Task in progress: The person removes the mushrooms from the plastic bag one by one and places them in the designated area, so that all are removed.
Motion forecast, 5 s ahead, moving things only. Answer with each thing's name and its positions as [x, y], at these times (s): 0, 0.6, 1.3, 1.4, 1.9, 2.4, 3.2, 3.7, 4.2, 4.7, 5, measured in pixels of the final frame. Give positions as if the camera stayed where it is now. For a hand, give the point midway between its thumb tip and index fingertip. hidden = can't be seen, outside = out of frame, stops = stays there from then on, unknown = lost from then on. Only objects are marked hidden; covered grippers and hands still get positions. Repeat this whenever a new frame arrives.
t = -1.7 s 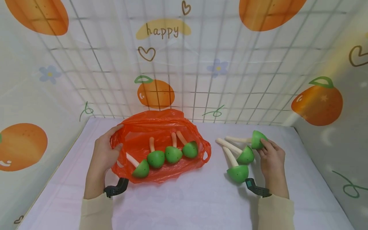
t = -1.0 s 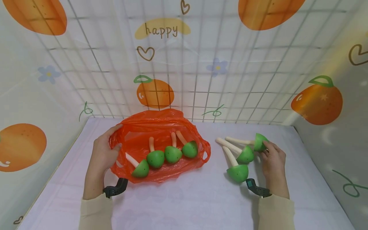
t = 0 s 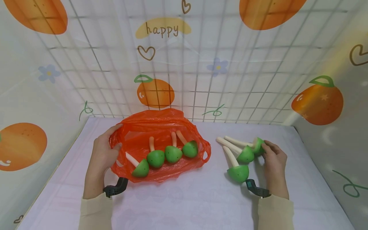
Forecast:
right hand: [272, 140] [275, 139] [276, 138] [276, 138] [278, 137] [275, 130] [240, 124] [215, 129] [194, 141] [187, 148] [184, 150]

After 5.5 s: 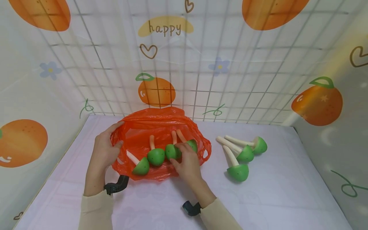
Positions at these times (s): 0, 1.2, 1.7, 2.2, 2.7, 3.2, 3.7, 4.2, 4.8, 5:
green-capped toy mushroom: [173, 149] [173, 149] [173, 148] [172, 147] [174, 145] [188, 141] [200, 141] [218, 137] [268, 136] [271, 141]
right hand: [184, 150] [184, 150] [183, 149] [181, 148] [185, 146] [199, 141] [212, 143] [230, 140] [276, 135] [279, 139]

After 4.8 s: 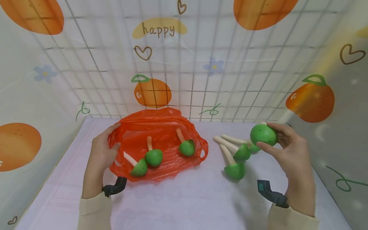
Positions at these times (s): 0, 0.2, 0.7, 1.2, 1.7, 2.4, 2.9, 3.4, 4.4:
green-capped toy mushroom: [263, 134] [266, 139] [266, 148] [265, 152] [261, 155] stops
right hand: [271, 133] [274, 137] [272, 146] [269, 150] [267, 153] [267, 154] [270, 151] [265, 132] [193, 140]

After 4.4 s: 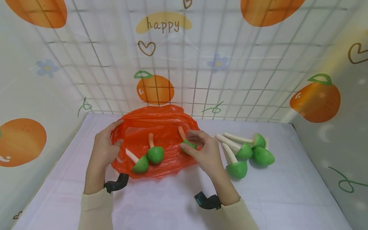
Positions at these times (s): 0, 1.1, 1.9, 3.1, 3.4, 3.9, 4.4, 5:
green-capped toy mushroom: [154, 151] [154, 151] [154, 150] [164, 152] [176, 150] [212, 149] [244, 154] [275, 163]
right hand: [195, 138] [176, 150] [170, 150] [181, 150] [193, 147] [228, 146] [259, 150] [291, 160]

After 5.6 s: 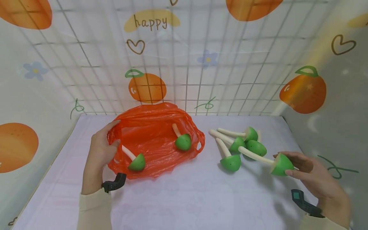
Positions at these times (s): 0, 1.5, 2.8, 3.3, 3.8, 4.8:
green-capped toy mushroom: [275, 164] [267, 167] [263, 168] stops
green-capped toy mushroom: [135, 160] [135, 160] [135, 160] [135, 160] [135, 160] [150, 159]
right hand: [289, 160] [279, 159] [191, 137] [159, 149] [150, 155] [164, 155]

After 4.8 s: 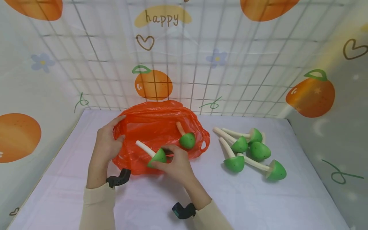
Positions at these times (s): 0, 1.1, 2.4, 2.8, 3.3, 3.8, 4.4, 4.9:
green-capped toy mushroom: [155, 157] [210, 149] [260, 165] [259, 166] [256, 167] [252, 171] [255, 171] [258, 172]
right hand: [169, 153] [224, 147] [271, 162] [269, 165] [266, 169] [262, 171] [253, 155] [225, 141]

